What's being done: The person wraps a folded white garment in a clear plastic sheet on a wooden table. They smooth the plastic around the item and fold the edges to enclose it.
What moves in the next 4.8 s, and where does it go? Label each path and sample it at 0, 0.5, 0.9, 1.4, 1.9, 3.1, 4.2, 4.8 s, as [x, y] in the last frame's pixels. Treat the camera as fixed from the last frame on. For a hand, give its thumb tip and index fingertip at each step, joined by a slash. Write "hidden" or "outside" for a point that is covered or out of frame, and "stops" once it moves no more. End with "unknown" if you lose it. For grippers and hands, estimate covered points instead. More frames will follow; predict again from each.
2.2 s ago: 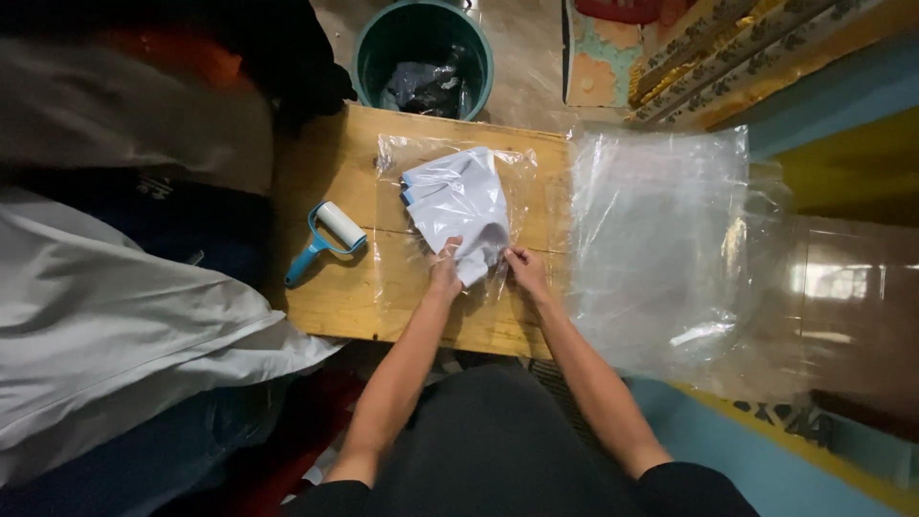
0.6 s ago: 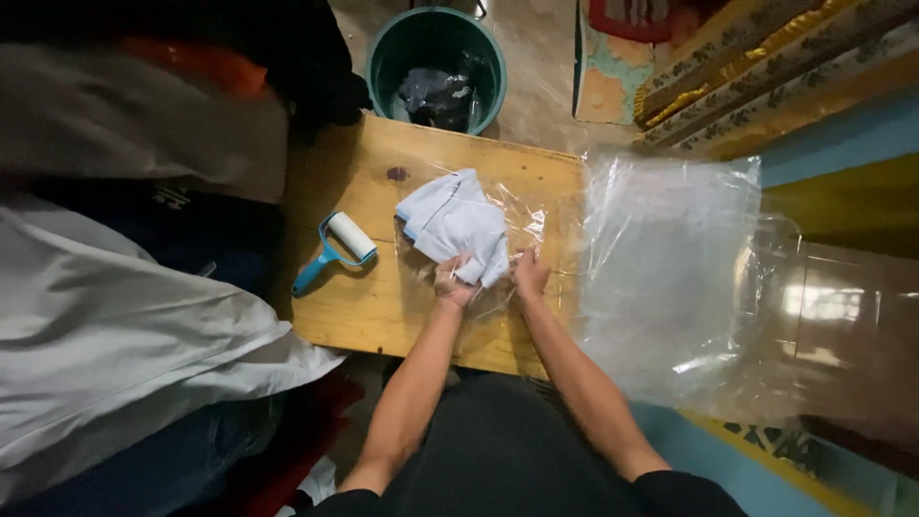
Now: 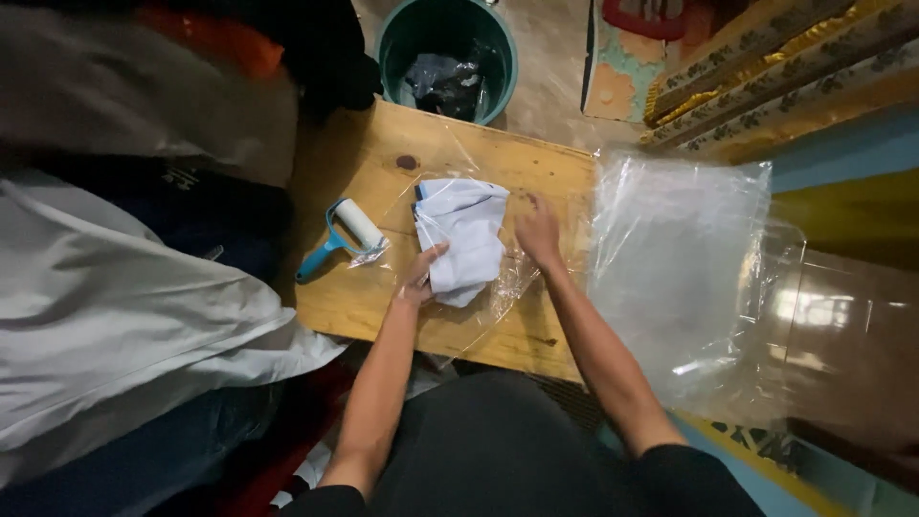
folded white garment with blue trim: [459, 237] [446, 228] [453, 224] [469, 230] [476, 224] [484, 210] [490, 202] [477, 203]
clear plastic wrapping bag: [467, 247] [455, 238] [452, 236] [464, 237] [478, 239] [480, 241] [481, 236] [477, 226]
left hand: [455, 233]/[461, 241] [434, 239]/[441, 228] [444, 221]/[447, 218] [462, 233]/[457, 251] [477, 243]/[475, 251] [505, 247]/[498, 248] [435, 274]/[432, 271] [463, 210]/[455, 177]
right hand: [520, 216]/[528, 193] [496, 226]/[501, 220] [513, 221]/[526, 217] [544, 208]/[562, 194] [546, 247]/[553, 252] [525, 278]/[514, 282] [547, 244]/[572, 229] [512, 192]/[534, 170]

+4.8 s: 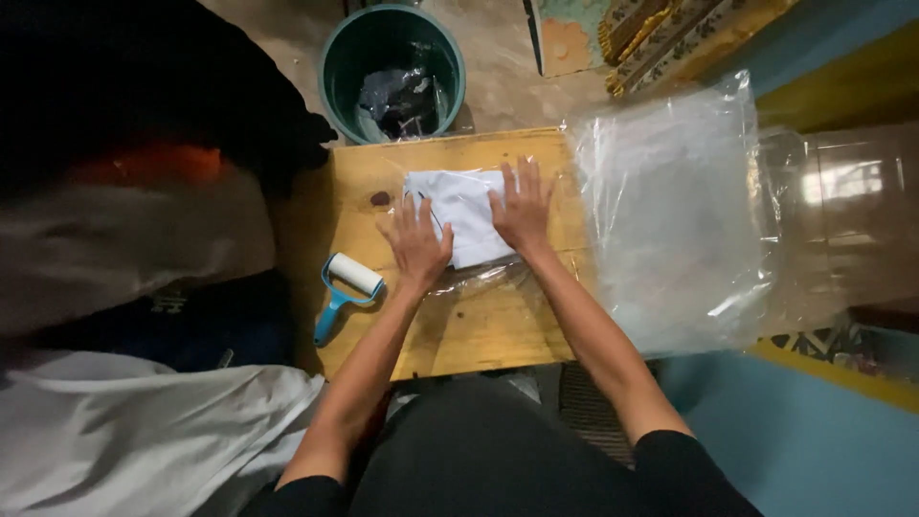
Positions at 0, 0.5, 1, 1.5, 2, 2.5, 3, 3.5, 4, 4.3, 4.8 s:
folded white garment with blue trim: [459, 215] [468, 213] [467, 210] [467, 210] [475, 230] [478, 224] [461, 229] [469, 227] [472, 231] [470, 233] [462, 142]
clear plastic wrapping bag: [467, 237] [470, 229] [470, 243] [475, 242] [480, 261] [475, 260] [466, 262] [474, 253] [483, 257] [475, 255] [465, 158]
left hand: [448, 227]/[429, 198] [449, 201]/[434, 169] [412, 239]/[379, 222] [414, 284]/[395, 281] [415, 329]/[411, 334] [416, 331]/[410, 338] [410, 344]/[408, 351] [529, 192]/[519, 165] [461, 228]/[441, 200] [423, 296]/[391, 294] [360, 146]/[365, 162]
right hand: [489, 193]/[504, 164] [476, 192]/[486, 160] [540, 226]/[564, 209] [540, 270]/[546, 269] [560, 296]/[558, 294] [380, 214]/[374, 188] [491, 198]/[508, 168] [547, 286]/[553, 285] [560, 282]/[563, 285] [534, 274]/[540, 275] [567, 117]/[565, 130]

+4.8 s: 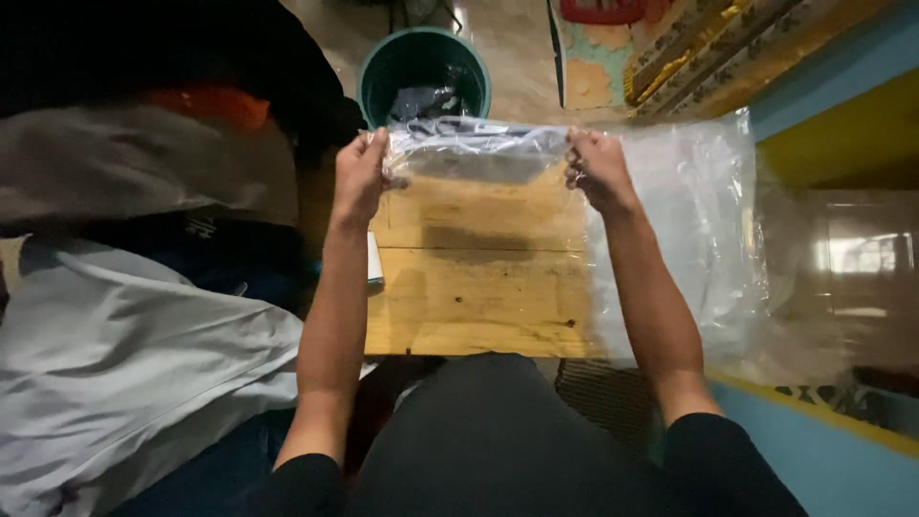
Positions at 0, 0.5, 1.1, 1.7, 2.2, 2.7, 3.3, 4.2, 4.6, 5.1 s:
folded white garment with blue trim: [477, 145] [475, 194] [479, 204] [479, 207] [479, 207] [481, 208] [478, 244] [476, 138] [479, 169] [483, 198]
clear plastic wrapping bag: [477, 154] [473, 233] [478, 241] [478, 243] [479, 238] [480, 238] [481, 247] [485, 161] [479, 193] [482, 229]
left hand: [387, 130]/[389, 145] [402, 264]/[402, 264] [400, 290]/[396, 278] [394, 311]/[415, 285] [400, 301]/[407, 290] [401, 276]/[405, 281] [376, 206]/[387, 210] [379, 122]/[391, 125] [399, 250]/[405, 259] [406, 280]/[405, 280]
right hand: [571, 129]/[568, 141] [545, 264]/[544, 266] [548, 281]/[548, 282] [550, 295]/[535, 278] [568, 295]/[561, 272] [546, 271]/[546, 278] [605, 197]/[599, 209] [598, 122]/[594, 134] [558, 237]/[560, 237] [549, 272]/[549, 274]

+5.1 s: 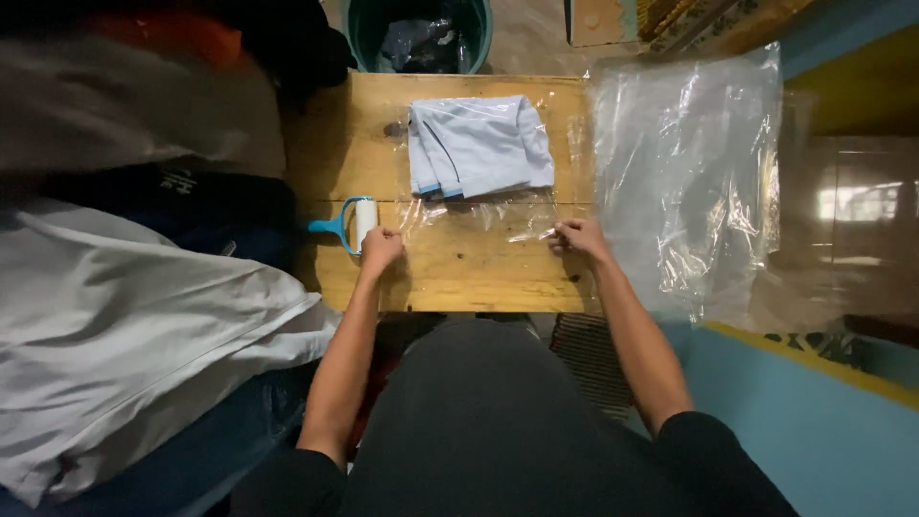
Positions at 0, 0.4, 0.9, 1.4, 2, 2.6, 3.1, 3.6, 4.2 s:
clear plastic wrapping bag: [478, 180] [476, 169] [471, 165] [473, 155] [475, 149] [476, 141] [479, 170] [478, 179] [479, 183]
left hand: [399, 235]/[398, 235] [392, 201]/[392, 202] [386, 188]/[385, 191] [387, 155]/[386, 167] [398, 130]/[397, 133] [398, 122]/[390, 134] [406, 215]/[401, 206] [398, 237]/[381, 210] [395, 256]/[408, 239]
right hand: [549, 225]/[549, 227] [544, 196]/[544, 198] [547, 173]/[550, 177] [541, 150]/[539, 153] [552, 135]/[548, 146] [559, 124]/[553, 138] [554, 208]/[557, 200] [556, 250]/[564, 220] [562, 235]/[557, 230]

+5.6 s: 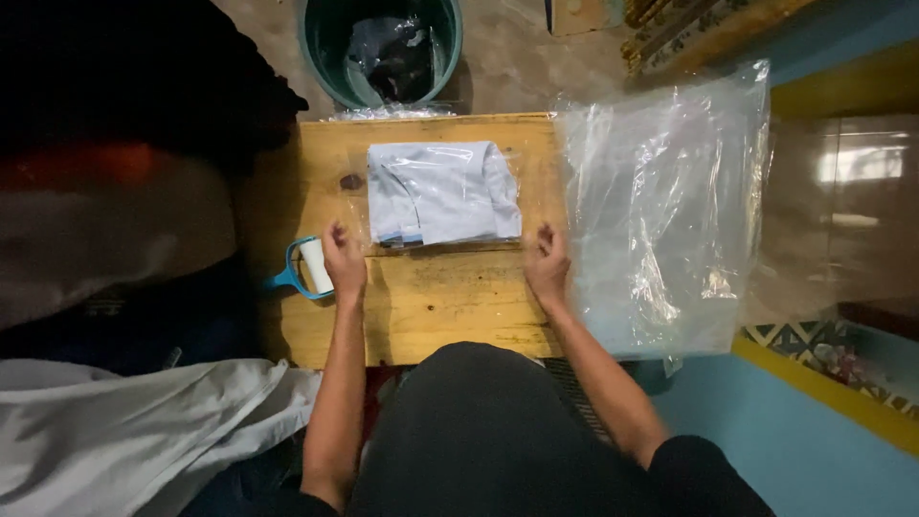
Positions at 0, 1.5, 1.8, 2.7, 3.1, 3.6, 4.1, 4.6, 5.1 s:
folded white garment with blue trim: [442, 192] [438, 218] [438, 197] [436, 197] [440, 190] stops
clear plastic wrapping bag: [442, 197] [437, 225] [437, 205] [435, 199] [436, 194] stops
left hand: [354, 237]/[336, 220] [347, 231]/[345, 229] [352, 199]/[352, 202] [359, 187]/[344, 185] [434, 195]/[409, 152] stops
right hand: [526, 234]/[543, 224] [529, 214]/[525, 216] [521, 191]/[526, 188] [439, 189]/[451, 151] [447, 177]/[462, 142] [444, 184]/[450, 144] stops

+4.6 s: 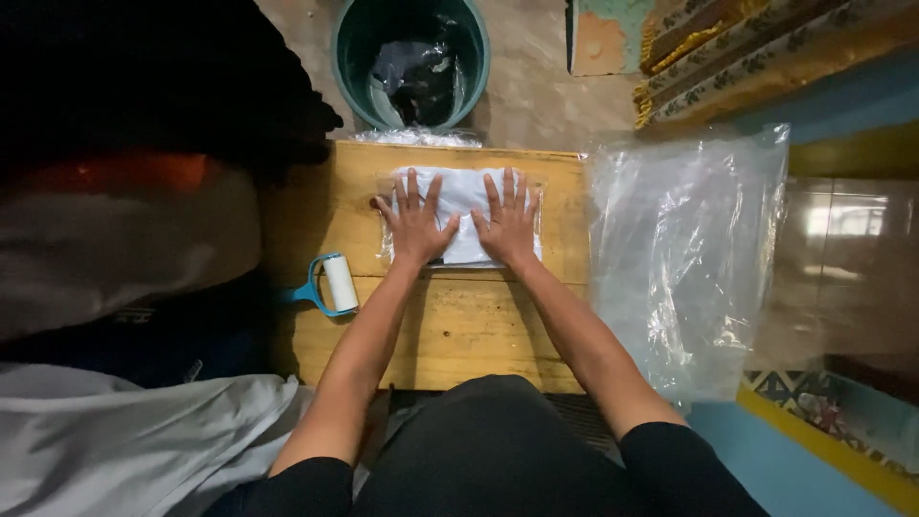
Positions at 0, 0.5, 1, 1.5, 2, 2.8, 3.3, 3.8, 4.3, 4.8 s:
folded white garment with blue trim: [462, 215] [465, 216] [465, 216] [464, 215] [475, 222] [466, 216] [464, 226] [466, 267] [462, 283] [460, 299]
clear plastic wrapping bag: [462, 217] [465, 217] [465, 217] [464, 217] [475, 223] [466, 218] [464, 226] [466, 269] [462, 286] [460, 302]
left hand: [457, 218]/[441, 177] [459, 219]/[441, 177] [460, 218]/[440, 177] [459, 219]/[440, 177] [444, 199]/[435, 173] [484, 228]/[467, 195] [439, 302]/[431, 263] [436, 317]/[402, 282] [435, 323]/[409, 305] [435, 323]/[418, 312]
right hand: [472, 210]/[483, 174] [473, 209]/[484, 173] [474, 208]/[485, 173] [474, 210]/[486, 174] [522, 182]/[529, 160] [489, 227]/[501, 195] [515, 261]/[512, 243] [497, 283]/[534, 269] [489, 303]/[507, 291] [486, 341]/[503, 305]

